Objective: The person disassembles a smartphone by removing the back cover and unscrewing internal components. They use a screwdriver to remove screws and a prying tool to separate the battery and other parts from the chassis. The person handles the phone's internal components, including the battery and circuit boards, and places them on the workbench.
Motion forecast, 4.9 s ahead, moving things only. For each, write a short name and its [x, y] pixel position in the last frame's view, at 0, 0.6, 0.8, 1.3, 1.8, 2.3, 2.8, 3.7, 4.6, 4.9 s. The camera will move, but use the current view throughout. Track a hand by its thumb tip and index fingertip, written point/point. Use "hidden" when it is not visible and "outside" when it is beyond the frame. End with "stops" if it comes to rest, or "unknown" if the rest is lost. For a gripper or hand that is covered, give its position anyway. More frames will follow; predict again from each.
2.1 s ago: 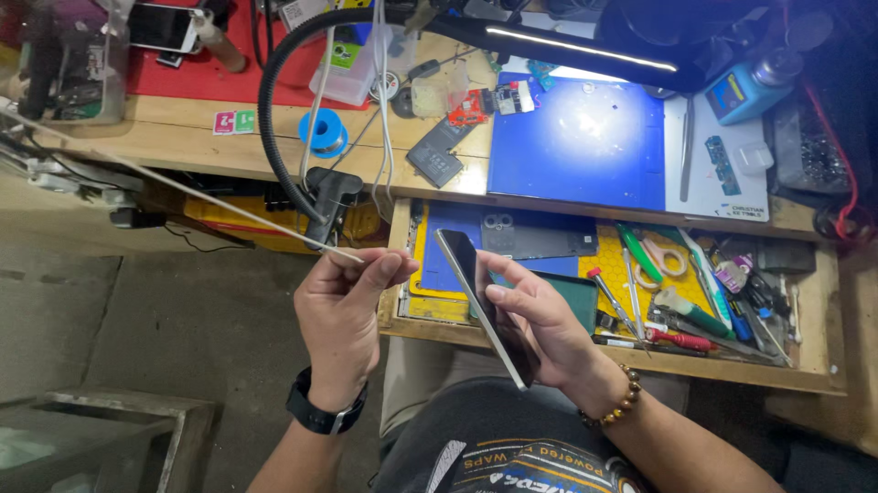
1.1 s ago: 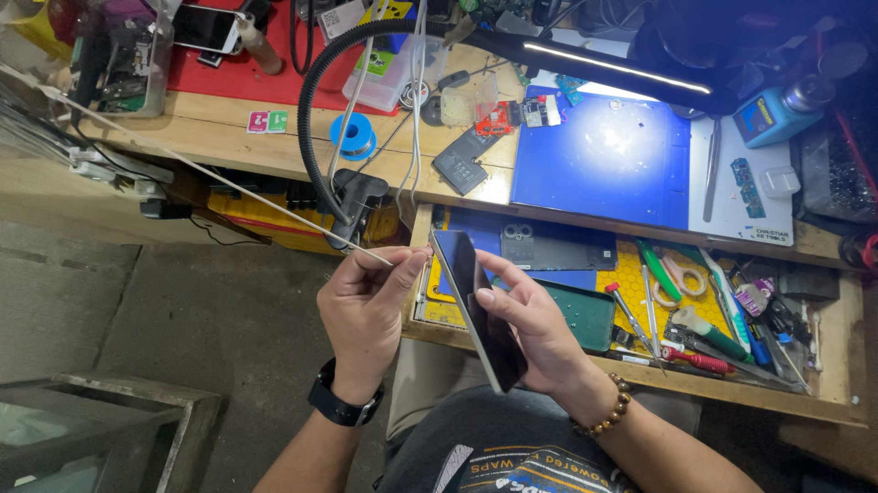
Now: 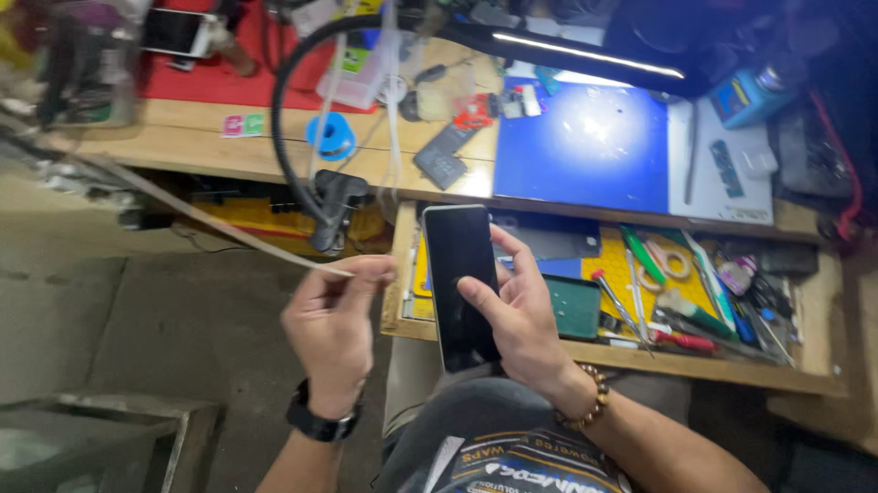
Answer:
smartphone with black screen: [462, 288] [603, 318] [599, 316] [590, 321] [584, 320] [586, 319] [580, 317] [583, 316] [587, 313] [597, 313]
small SIM card tray: hidden hidden hidden hidden hidden hidden [533, 281] [533, 279] [515, 295] [515, 297]
left hand: [372, 266]/[372, 262] [334, 294]/[316, 282] [430, 291]/[434, 287] [552, 273]/[556, 282] [547, 273]/[549, 280] [546, 272]/[549, 280] [527, 274]/[532, 286] [522, 275]/[527, 276] [509, 284]/[506, 281] [490, 252]/[476, 218]
right hand: [464, 286]/[480, 229] [606, 317]/[620, 267] [602, 314]/[614, 264] [591, 322]/[612, 269] [581, 323]/[613, 270] [585, 321]/[609, 268] [579, 320]/[598, 266] [583, 318]/[603, 266] [590, 312]/[610, 263] [599, 313]/[619, 264]

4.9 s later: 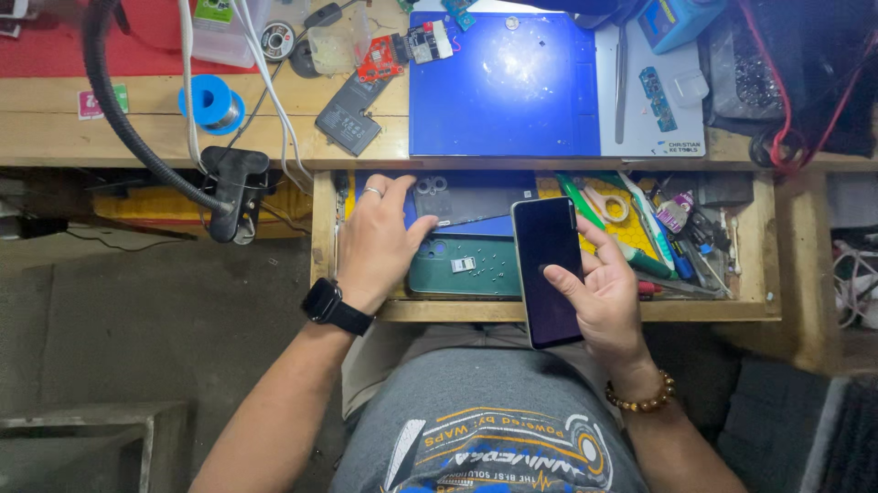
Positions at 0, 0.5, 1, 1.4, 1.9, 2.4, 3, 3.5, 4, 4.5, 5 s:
smartphone with black screen: [550, 271] [559, 268] [563, 267] [581, 260] [581, 261] [578, 262] [571, 260] stops
black phone back cover: [473, 197] [473, 198] [456, 197] [463, 245] [478, 265] [476, 260] [456, 255] [424, 239] [353, 247] [177, 313] outside
dark green phone case: [471, 267] [471, 267] [471, 267] [471, 267] [486, 272] [487, 266] [462, 261] [412, 250] [330, 263] [129, 342] outside
left hand: [433, 220]/[412, 183] [436, 224]/[413, 184] [405, 193]/[396, 175] [403, 235]/[401, 214] [455, 291]/[453, 247] [449, 295]/[458, 244] [429, 286]/[430, 244] [398, 275]/[393, 230] [335, 290]/[322, 241] [198, 361]/[161, 302] [7, 323]/outside
right hand: [551, 272]/[569, 217] [561, 264]/[574, 216] [564, 264]/[576, 216] [586, 254]/[585, 205] [584, 256]/[588, 202] [581, 256]/[591, 202] [573, 257]/[588, 202] [572, 254]/[586, 201] stops

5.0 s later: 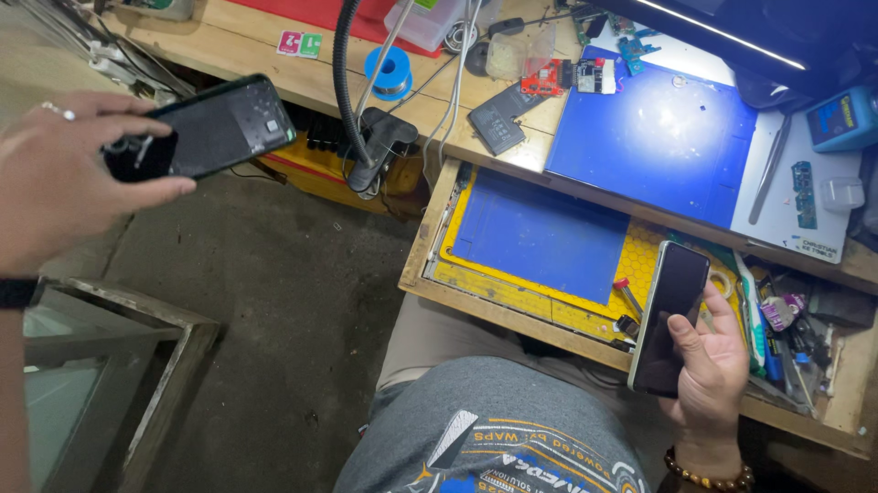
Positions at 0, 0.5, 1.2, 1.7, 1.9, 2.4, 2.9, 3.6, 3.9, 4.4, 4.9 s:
smartphone with black screen: [669, 319] [669, 325] [669, 323] [649, 315] [648, 309] [647, 293] [635, 299] [593, 328] [593, 330] [596, 327] [603, 318]
black phone back cover: [200, 133] [278, 65] [283, 33] [412, 57] stops
dark green phone case: [203, 136] [281, 67] [285, 34] [378, 48] stops
wooden tool drawer: [635, 296] [635, 296] [635, 296] [635, 296] [635, 296] [643, 316] stops
left hand: [188, 196]/[154, 142] [252, 103]/[245, 57] [253, 65]/[259, 15] [204, 83]/[182, 20] [356, 212]/[350, 215] [581, 338]/[565, 333] [578, 371]/[550, 357] [567, 295]/[580, 290] [558, 278]/[573, 293] [571, 272]/[587, 277] [569, 278]/[577, 283]
right hand: [675, 319]/[696, 276] [675, 325]/[700, 282] [678, 323]/[703, 282] [654, 314]/[679, 267] [652, 304]/[684, 260] [639, 299]/[700, 259] [634, 302]/[671, 258] [604, 319]/[595, 284] [604, 321]/[589, 286] [594, 333]/[614, 279] [570, 352]/[646, 276]

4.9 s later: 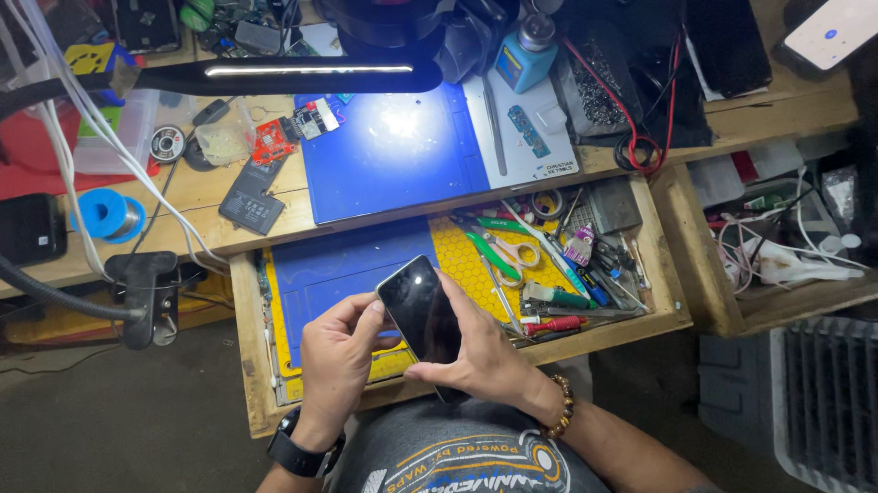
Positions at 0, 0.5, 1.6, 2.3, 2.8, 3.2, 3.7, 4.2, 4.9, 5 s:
left hand: [378, 304]/[393, 300] [386, 307]/[386, 275] [374, 306]/[387, 291] [381, 313]/[386, 285] [384, 311]/[389, 283] [380, 309]/[385, 285] [365, 301]/[379, 290] [373, 292]/[388, 286] [380, 323]/[389, 311] [377, 326]/[389, 311]
right hand: [409, 374]/[433, 264] [412, 372]/[434, 268] [413, 379]/[428, 272] [412, 374]/[425, 270] [415, 372]/[429, 272] [414, 373]/[429, 272] [411, 372]/[423, 269] [421, 367]/[425, 276] [430, 378]/[422, 279] [432, 377]/[423, 278]

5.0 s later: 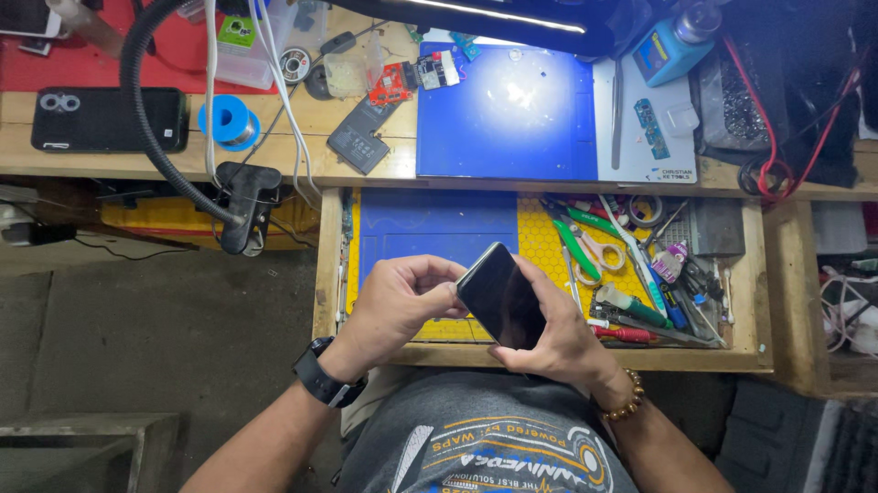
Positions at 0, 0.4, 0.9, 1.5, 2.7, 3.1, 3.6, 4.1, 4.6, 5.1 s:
smartphone with black screen: [502, 301] [496, 310] [505, 290] [510, 293] [508, 296] [500, 286] [499, 294] [491, 294] [466, 273] [457, 266]
left hand: [459, 288]/[470, 278] [455, 297]/[475, 253] [436, 284]/[445, 260] [434, 290]/[443, 284] [446, 319]/[472, 284] [465, 324]/[473, 283] [467, 310]/[459, 252] [457, 291]/[453, 240] [437, 280]/[414, 229] [429, 270]/[410, 226]
right hand: [493, 354]/[508, 255] [502, 356]/[498, 258] [514, 327]/[543, 241] [544, 279]/[562, 229] [538, 246]/[535, 222] [504, 251]/[517, 208] [490, 268]/[506, 211] [481, 272]/[500, 212] [448, 322]/[497, 229] [458, 312]/[488, 235]

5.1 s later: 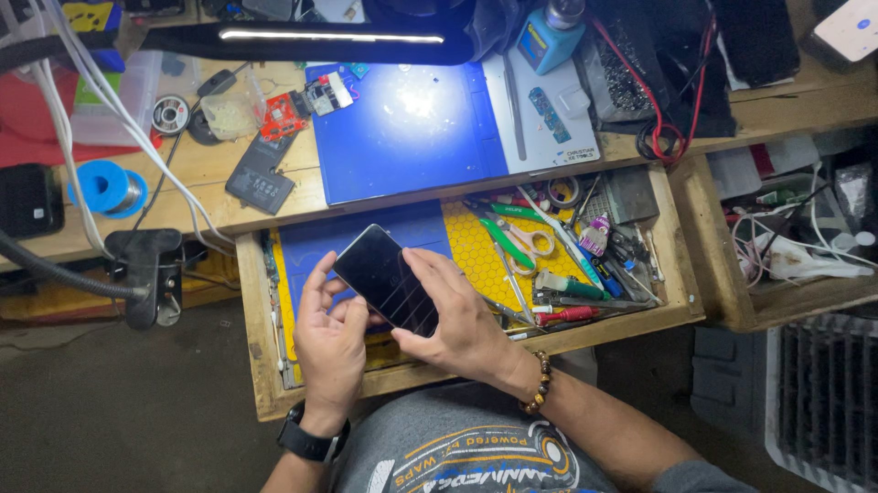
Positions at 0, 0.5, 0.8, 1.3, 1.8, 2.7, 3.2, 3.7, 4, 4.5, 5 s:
smartphone with black screen: [390, 286] [389, 293] [389, 294] [401, 297] [406, 295] [405, 290] [408, 300] [408, 306] [407, 308] [421, 309] [416, 291]
left hand: [362, 297]/[334, 256] [336, 292]/[334, 269] [330, 291]/[337, 276] [338, 310]/[351, 270] [344, 315]/[351, 274] [347, 315]/[343, 269] [343, 309]/[347, 283] [343, 307]/[355, 292] [345, 316]/[364, 298] [380, 348]/[396, 295] [375, 357]/[387, 296]
right hand: [400, 332]/[411, 249] [401, 336]/[401, 254] [403, 337]/[397, 254] [427, 336]/[395, 259] [431, 330]/[398, 262] [432, 317]/[394, 253] [438, 321]/[395, 264] [447, 323]/[398, 270] [456, 314]/[394, 276] [458, 299]/[400, 287] [453, 291]/[403, 245]

